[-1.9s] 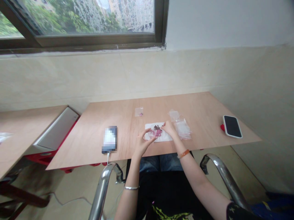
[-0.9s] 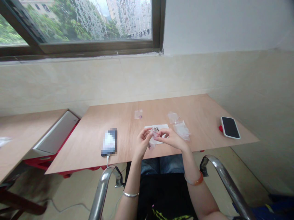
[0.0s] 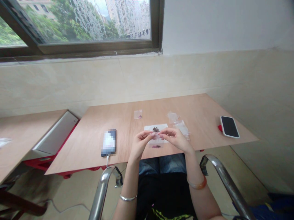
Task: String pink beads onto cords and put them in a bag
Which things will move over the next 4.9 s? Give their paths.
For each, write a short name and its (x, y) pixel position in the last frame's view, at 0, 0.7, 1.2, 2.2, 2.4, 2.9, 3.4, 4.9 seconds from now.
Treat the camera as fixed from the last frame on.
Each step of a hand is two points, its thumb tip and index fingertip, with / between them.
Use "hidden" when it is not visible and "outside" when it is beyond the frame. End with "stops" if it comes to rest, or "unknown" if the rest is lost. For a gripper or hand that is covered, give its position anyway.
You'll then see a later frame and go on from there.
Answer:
small clear zip bag: (157, 141) (156, 137) (155, 136) (154, 138) (154, 137) (155, 136) (151, 138) hidden
left hand: (154, 134)/(155, 134) (154, 132)/(155, 134) (154, 134)/(156, 133) (154, 134)/(155, 134) (154, 134)/(156, 133) (154, 133)/(154, 134) (148, 132)/(149, 131) unknown
right hand: (160, 135)/(158, 135) (161, 130)/(161, 125) (159, 132)/(158, 132) (157, 133)/(155, 132) (157, 132)/(155, 132) (157, 132)/(156, 132) (156, 129)/(152, 130) (143, 113)/(144, 111)

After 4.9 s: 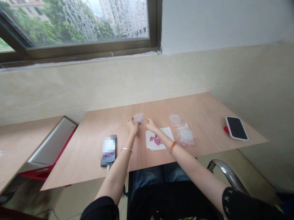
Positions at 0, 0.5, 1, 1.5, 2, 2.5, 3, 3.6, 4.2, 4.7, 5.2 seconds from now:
small clear zip bag: (185, 133) (186, 132) (188, 132) (184, 142) (176, 147) (173, 147) (173, 148) (172, 148) (166, 150) (162, 149) (159, 147)
right hand: (144, 118)/(146, 116) (192, 137)/(191, 131) (192, 136)/(195, 132) (183, 137)/(183, 134) (175, 144)/(174, 136) (173, 144)/(173, 143) (171, 145)/(174, 146) (171, 147)/(168, 142) (167, 144)/(162, 146) (161, 150)/(158, 152) (164, 146)/(162, 147)

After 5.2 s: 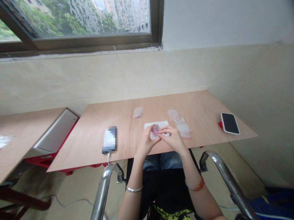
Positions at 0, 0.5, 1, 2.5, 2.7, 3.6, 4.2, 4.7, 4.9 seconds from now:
left hand: (161, 137)/(157, 126) (159, 135)/(157, 125) (159, 134)/(154, 125) (153, 134)/(149, 125) (156, 135)/(152, 126) stops
right hand: (159, 134)/(158, 134) (158, 133)/(155, 132) (159, 132)/(153, 129) (161, 133)/(160, 133) (164, 126)/(163, 126) (161, 135)/(161, 133) (163, 125)/(163, 124) (164, 127)/(163, 125) (159, 133)/(159, 132)

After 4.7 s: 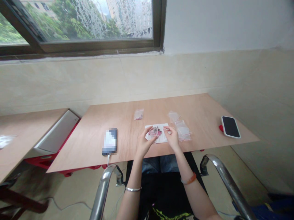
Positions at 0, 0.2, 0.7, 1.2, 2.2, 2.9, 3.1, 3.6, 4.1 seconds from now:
right hand: (165, 129)/(164, 128) (160, 135)/(159, 134) (158, 138)/(158, 137) (160, 134)/(160, 134) (162, 132)/(161, 132) (161, 133)/(160, 133) (163, 128)/(162, 127) (164, 128)/(161, 127) (160, 136)/(160, 134)

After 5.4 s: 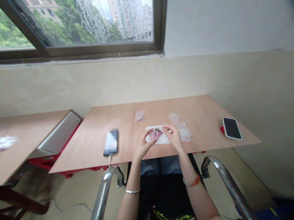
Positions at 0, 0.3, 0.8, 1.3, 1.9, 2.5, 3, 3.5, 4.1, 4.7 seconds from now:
small clear zip bag: (154, 134) (153, 135) (153, 135) (154, 135) (154, 135) (156, 135) (156, 133) (162, 132) (161, 134) (162, 134)
left hand: (157, 139)/(154, 130) (156, 139)/(153, 130) (156, 139)/(153, 129) (157, 139)/(154, 130) (156, 139)/(153, 130) (159, 139)/(156, 130) (160, 133)/(155, 126) (158, 126)/(159, 126) (157, 127)/(158, 130) (160, 128)/(161, 130)
right hand: (163, 129)/(162, 129) (158, 139)/(159, 138) (159, 137)/(159, 137) (162, 129)/(160, 129) (160, 133)/(161, 132) (160, 129)/(160, 130) (158, 138)/(159, 126) (167, 126)/(164, 126) (165, 126)/(164, 127) (164, 128)/(162, 128)

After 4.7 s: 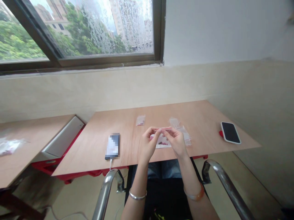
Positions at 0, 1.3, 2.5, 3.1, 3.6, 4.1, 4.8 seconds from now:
small clear zip bag: (161, 137) (142, 122) stops
small clear zip bag: (174, 122) (174, 122) (174, 122) (168, 123) (162, 124) (151, 128) (155, 128)
left hand: (160, 131)/(161, 133) (141, 124)/(141, 121) (150, 120)/(149, 116) unknown
right hand: (163, 130)/(161, 131) (148, 121)/(148, 120) unknown

